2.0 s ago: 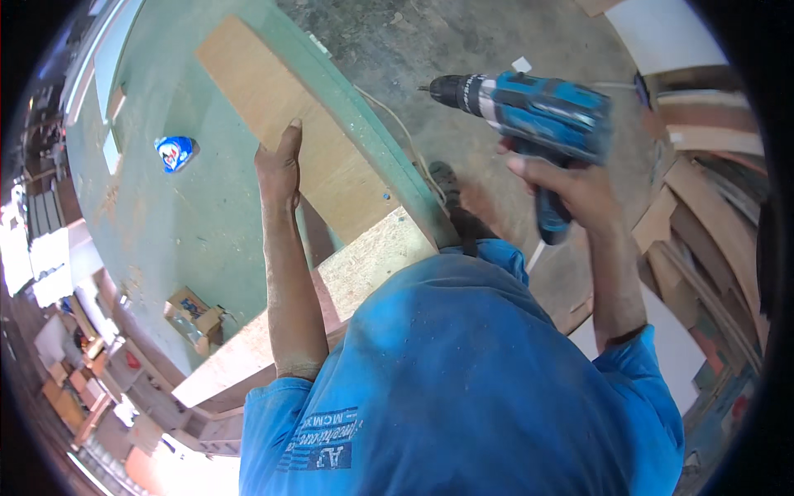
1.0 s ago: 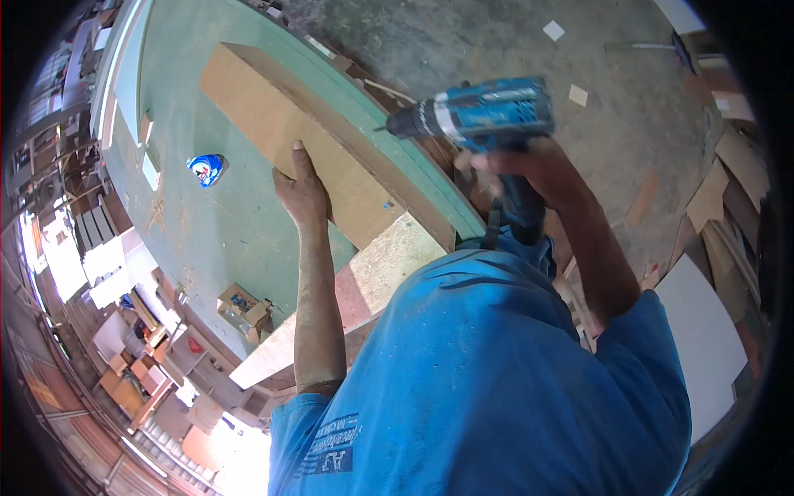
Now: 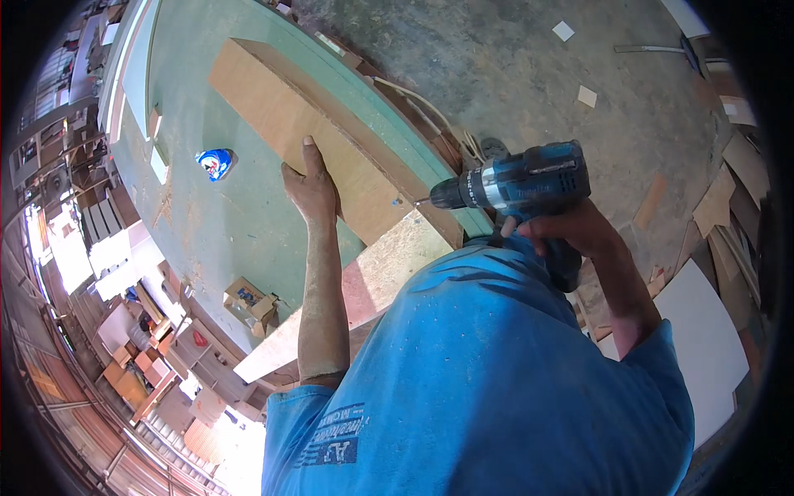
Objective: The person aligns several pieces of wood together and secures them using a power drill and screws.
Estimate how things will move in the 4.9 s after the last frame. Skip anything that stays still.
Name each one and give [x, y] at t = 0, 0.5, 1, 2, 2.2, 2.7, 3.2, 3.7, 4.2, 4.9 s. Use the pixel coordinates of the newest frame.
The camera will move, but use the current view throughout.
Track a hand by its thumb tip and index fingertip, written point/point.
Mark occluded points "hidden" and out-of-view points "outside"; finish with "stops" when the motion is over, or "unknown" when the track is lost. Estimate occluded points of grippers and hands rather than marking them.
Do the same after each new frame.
blue cordless drill: [527, 186] [543, 190] [514, 201] [477, 200] [488, 209] [505, 220] [488, 230] [479, 229] [462, 230] [454, 106]
left hand: [307, 139]/[305, 144] [315, 132]/[307, 147] [326, 126]/[311, 145] [333, 125]/[322, 145] [331, 125]/[323, 145] [330, 129]/[321, 151] [330, 131]/[321, 149] [329, 130]/[320, 149] [331, 129]/[320, 147] [325, 129]/[304, 151]
right hand: [525, 230]/[512, 207] [529, 242]/[519, 195] [505, 256]/[495, 209] [486, 263]/[480, 226] [490, 277]/[488, 240] [492, 271]/[481, 218] [455, 242]/[444, 193] [446, 240]/[434, 188] [442, 248]/[427, 188] [486, 194]/[458, 130]

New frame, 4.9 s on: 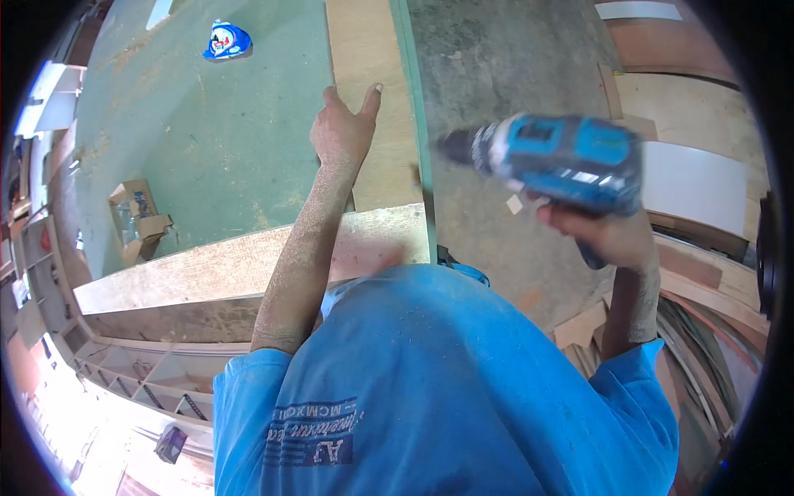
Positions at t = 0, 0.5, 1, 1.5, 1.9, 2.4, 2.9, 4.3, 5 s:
blue cordless drill: [561, 161] [559, 183] [523, 224] [536, 256] [548, 234] [585, 203] [576, 138] outside outside
left hand: [380, 94]/[333, 95] [408, 188]/[361, 137] [401, 178]/[360, 134] [411, 165]/[364, 125] [389, 89]/[340, 66] [360, 35]/[313, 28] [360, 9]/outside [373, 34]/[385, 83] [393, 116]/[378, 125]
right hand: [545, 215]/[544, 172] [547, 200]/[547, 192] [518, 239]/[518, 232] [529, 271]/[528, 268] [540, 243]/[541, 245] [579, 209]/[579, 218] [559, 130]/[560, 135] outside outside

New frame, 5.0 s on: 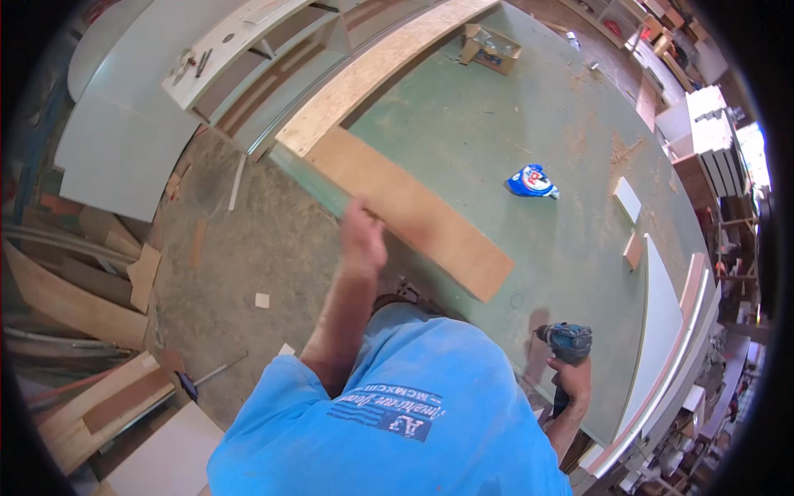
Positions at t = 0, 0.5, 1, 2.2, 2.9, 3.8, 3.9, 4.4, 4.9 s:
blue cordless drill: [567, 345] [559, 329] [554, 336] [587, 336] [591, 333] [459, 175] [453, 172] [442, 164] [437, 163]
small metal screw: hidden hidden hidden [498, 303] [504, 304] [392, 200] [391, 200] [386, 202] [384, 204]
left hand: [360, 194]/[368, 191] [475, 121]/[473, 115] [480, 122]/[482, 117] [486, 298]/[492, 291] [489, 300]/[498, 295] [391, 199]/[400, 189] stops
right hand: [551, 363]/[558, 349] [547, 351]/[556, 340] [543, 355]/[556, 338] [569, 362]/[568, 339] [572, 359]/[573, 331] [465, 222]/[453, 200] [461, 218]/[449, 198] [454, 211]/[441, 189] [450, 209]/[437, 190]

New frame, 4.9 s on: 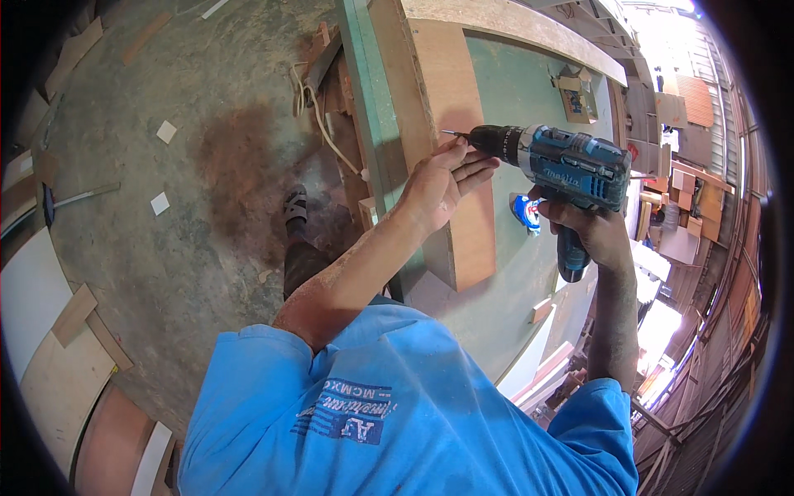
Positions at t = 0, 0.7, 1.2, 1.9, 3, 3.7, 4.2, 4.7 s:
blue cordless drill: [571, 171] [568, 150] [567, 151] [559, 136] [553, 115] [551, 117] [557, 116] [556, 110]
left hand: [465, 141]/[475, 141] [451, 140]/[452, 131] [450, 141]/[453, 130] [462, 241]/[426, 178] [465, 260]/[443, 226] [455, 271]/[425, 211] [462, 157]/[426, 115] [476, 185]/[431, 134]
right hand: [546, 211]/[542, 183] [549, 194]/[545, 182] [545, 193]/[544, 179] [543, 181]/[538, 165] [540, 164]/[539, 145] stops

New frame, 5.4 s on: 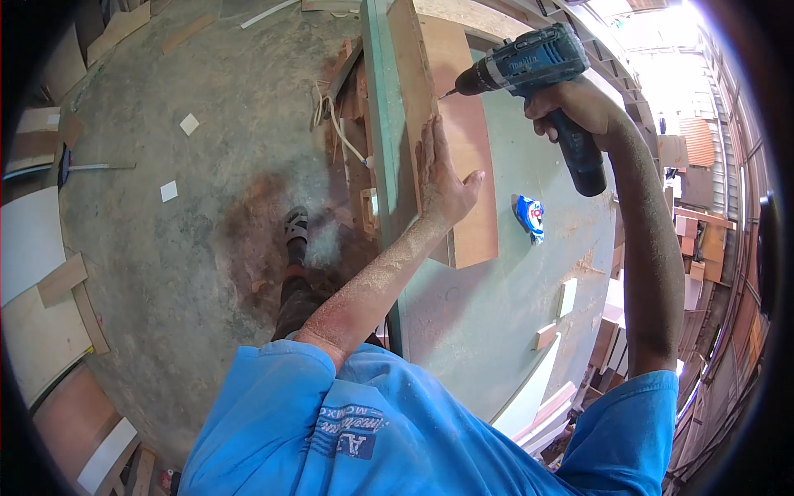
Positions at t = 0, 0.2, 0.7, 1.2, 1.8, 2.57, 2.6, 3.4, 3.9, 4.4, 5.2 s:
blue cordless drill: [538, 68] [537, 69] [533, 70] [529, 72] [523, 70] [533, 319] [524, 324] [470, 356] [461, 364] stops
right hand: [532, 112]/[531, 107] [532, 115]/[530, 109] [529, 115]/[527, 109] [526, 119]/[525, 116] [520, 116]/[521, 114] [519, 311]/[517, 308] [511, 322]/[509, 319] [465, 358]/[458, 353] [457, 365]/[450, 360] [458, 366]/[450, 361] [459, 358]/[451, 353]

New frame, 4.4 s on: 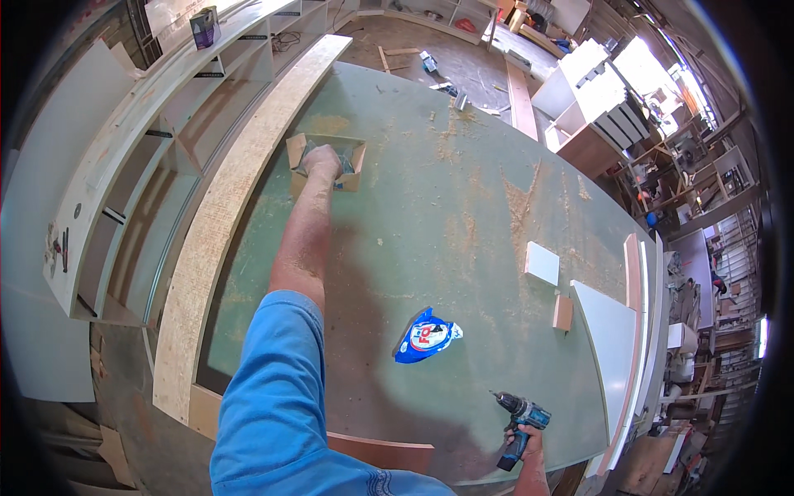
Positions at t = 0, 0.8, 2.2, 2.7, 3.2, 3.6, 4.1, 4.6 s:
left hand: [331, 166]/[327, 160] [324, 190]/[323, 203] [309, 359]/[305, 353] [313, 358]/[306, 355] stops

